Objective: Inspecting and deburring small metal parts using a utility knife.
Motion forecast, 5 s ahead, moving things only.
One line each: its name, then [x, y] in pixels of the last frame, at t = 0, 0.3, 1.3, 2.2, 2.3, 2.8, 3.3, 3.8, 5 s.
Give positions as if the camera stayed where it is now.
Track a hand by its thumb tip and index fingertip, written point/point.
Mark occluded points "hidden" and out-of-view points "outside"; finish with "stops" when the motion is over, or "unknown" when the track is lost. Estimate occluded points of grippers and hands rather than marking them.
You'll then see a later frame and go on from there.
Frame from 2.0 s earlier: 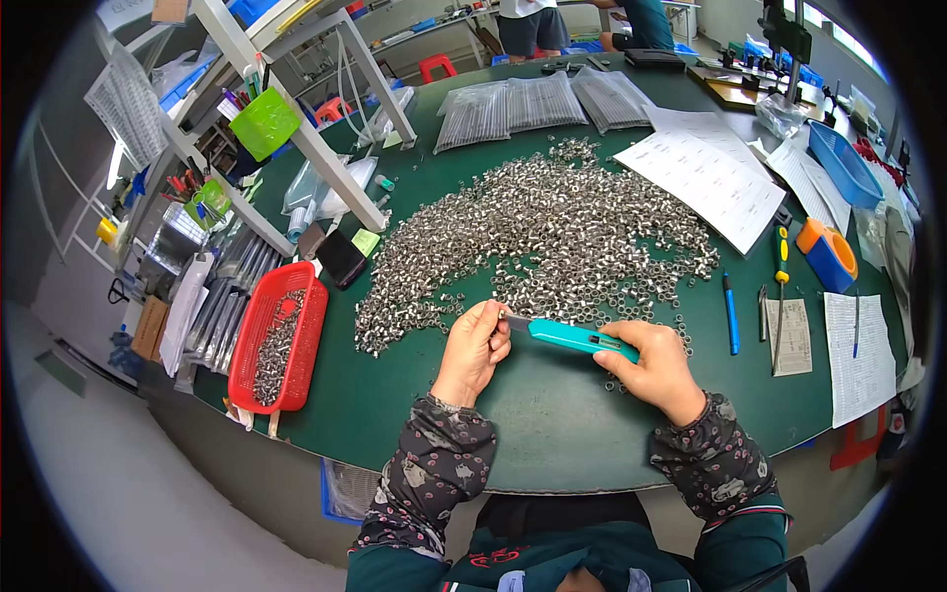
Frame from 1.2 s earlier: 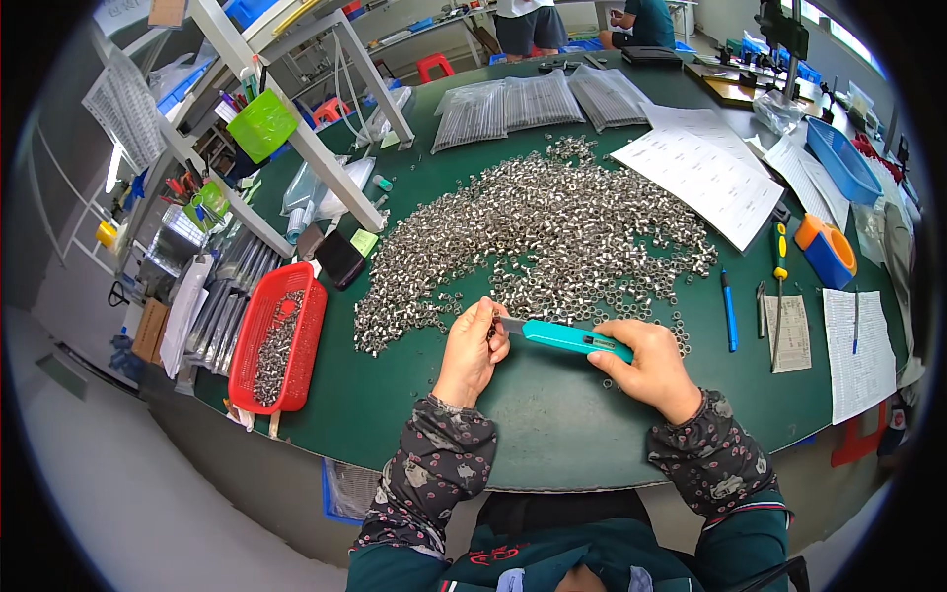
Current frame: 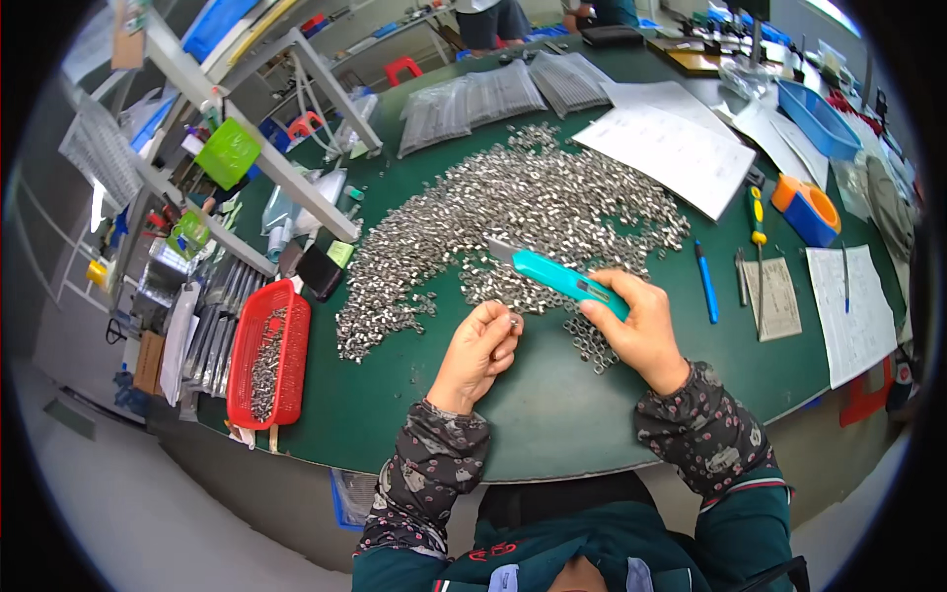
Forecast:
teal utility knife: [562, 278] [543, 315] [542, 321] [541, 322] [540, 322] [540, 327] [543, 332] [547, 320] [539, 322]
small metal ring: [515, 318] [469, 298] [475, 309] [475, 317] [474, 319] [475, 327] [487, 345] [485, 331] [473, 311]
left hand: [506, 317]/[512, 318] [455, 298]/[468, 298] [464, 299]/[474, 308] [461, 295]/[474, 315] [461, 296]/[473, 318] [470, 302]/[469, 335] [490, 325]/[476, 352] [474, 308]/[485, 328] [459, 306]/[466, 305]
right hand: [584, 305]/[592, 282] [571, 334]/[573, 317] [570, 338]/[576, 317] [572, 338]/[576, 314] [572, 339]/[575, 314] [576, 338]/[578, 314] [590, 334]/[585, 309] [593, 328]/[588, 301] [570, 336]/[571, 316]

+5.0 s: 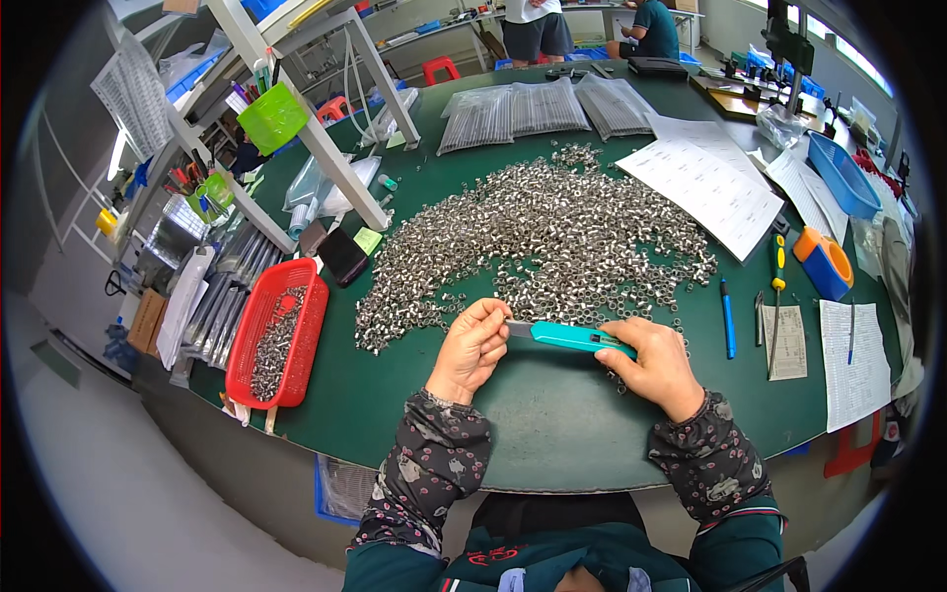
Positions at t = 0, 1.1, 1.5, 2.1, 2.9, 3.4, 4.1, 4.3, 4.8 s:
teal utility knife: [573, 337] [582, 325] [581, 362] [572, 337] [581, 326] [581, 319] [575, 332] stops
small metal ring: [507, 318] [506, 310] [498, 301] [506, 312] [504, 315] [504, 315] [504, 308] [506, 309] [505, 316]
right hand: [602, 355]/[604, 336] [612, 350]/[619, 325] [611, 374]/[613, 349] [601, 355]/[608, 339] [609, 347]/[617, 325] [610, 344]/[619, 321] [602, 355]/[609, 333] [600, 356]/[607, 335] [605, 352]/[615, 330]

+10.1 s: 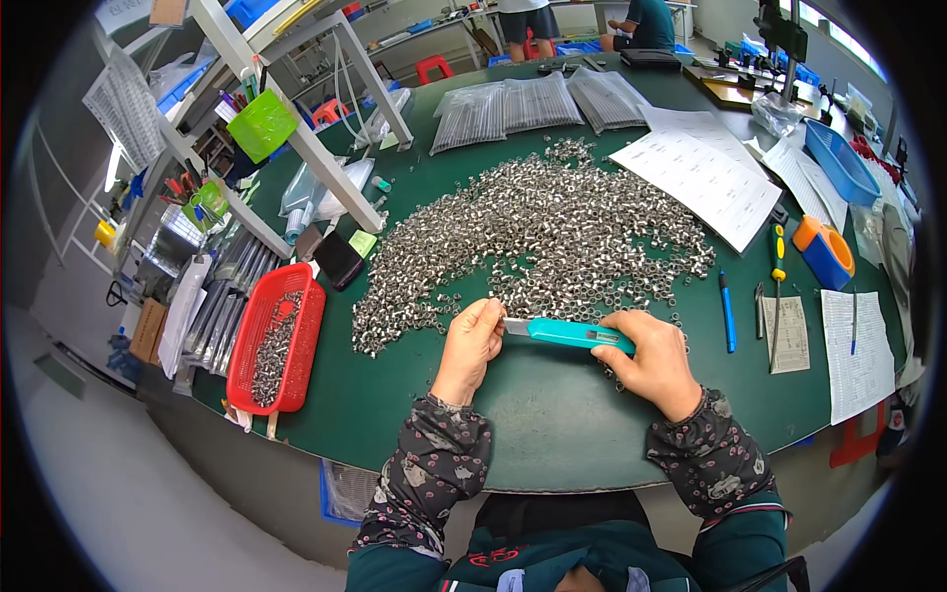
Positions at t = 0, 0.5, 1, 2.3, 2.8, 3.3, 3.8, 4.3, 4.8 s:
teal utility knife: [570, 333] [567, 337] [570, 339] [568, 334] [572, 331] [575, 324] [563, 356] [568, 333] [568, 330]
small metal ring: [502, 321] [499, 329] [504, 341] [503, 309] [505, 313] [507, 315] [474, 297] [496, 303] [502, 309]
left hand: [492, 300]/[503, 320] [496, 306]/[500, 330] [507, 321]/[494, 348] [496, 308]/[498, 300] [497, 312]/[500, 305] [497, 312]/[504, 307] [463, 295]/[476, 291] [485, 301]/[497, 292] [494, 307]/[506, 302]

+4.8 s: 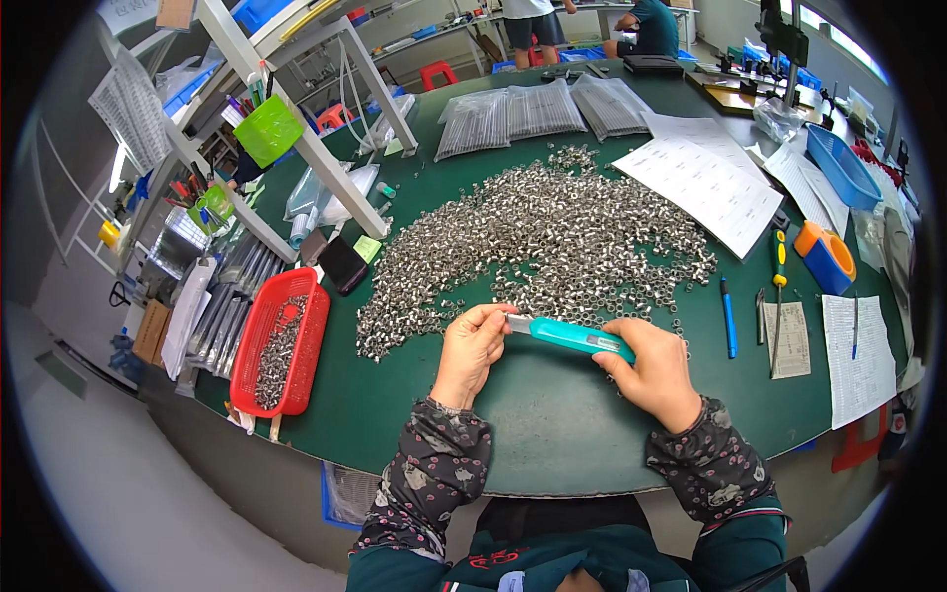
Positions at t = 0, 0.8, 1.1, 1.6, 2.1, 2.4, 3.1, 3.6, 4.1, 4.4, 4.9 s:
teal utility knife: [571, 336] [583, 315] [580, 321] [575, 335] [577, 323] [594, 308] [601, 291] [586, 316] [576, 331] [572, 339] [581, 323]
small metal ring: hidden hidden hidden hidden hidden hidden [567, 326] [517, 313] [501, 306] stops
left hand: [498, 313]/[510, 308] [493, 311]/[507, 309] [493, 307]/[505, 303] [497, 310]/[503, 303] [501, 313]/[509, 305] [497, 313]/[507, 305] [565, 336]/[562, 326] [506, 312]/[509, 310] [488, 301]/[501, 299] [491, 304]/[503, 304] [490, 303]/[505, 309]
right hand: [598, 357]/[607, 336] [608, 347]/[617, 326] [606, 347]/[617, 325] [599, 358]/[607, 340] [605, 348]/[615, 326] [617, 336]/[625, 318] [619, 321]/[628, 305] [607, 342]/[616, 326] [599, 355]/[607, 338] [597, 361]/[605, 343] [602, 350]/[612, 330]

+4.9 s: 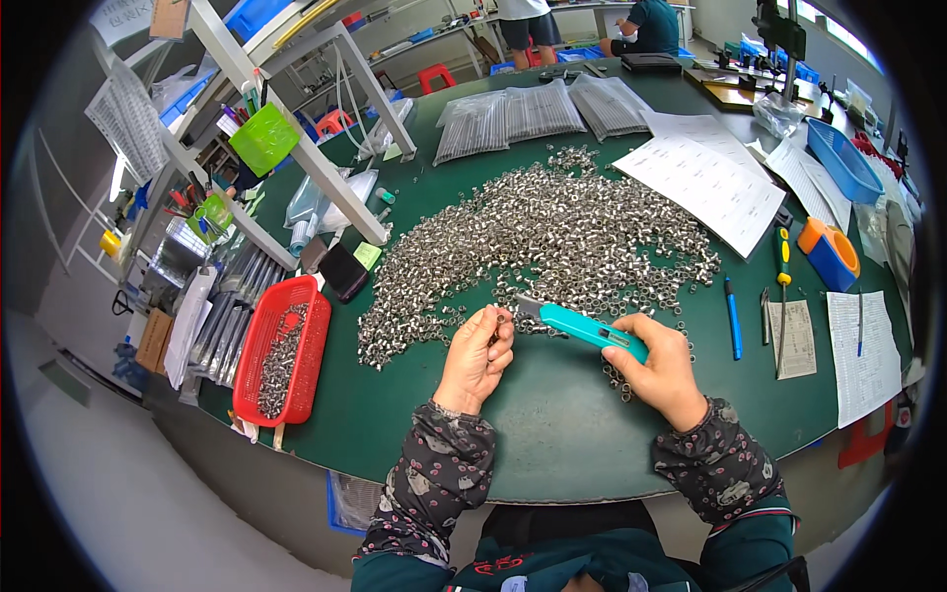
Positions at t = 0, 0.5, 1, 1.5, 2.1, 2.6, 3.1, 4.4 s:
teal utility knife: [583, 327] [576, 338] [572, 346] [580, 332] [576, 339] [589, 317] [578, 334] [578, 335]
right hand: [605, 354]/[615, 334] [601, 363]/[610, 341] [598, 372]/[606, 353] [606, 356]/[616, 335] [601, 365]/[608, 347] [612, 348]/[624, 326] [603, 357]/[613, 338] [603, 358]/[611, 339]

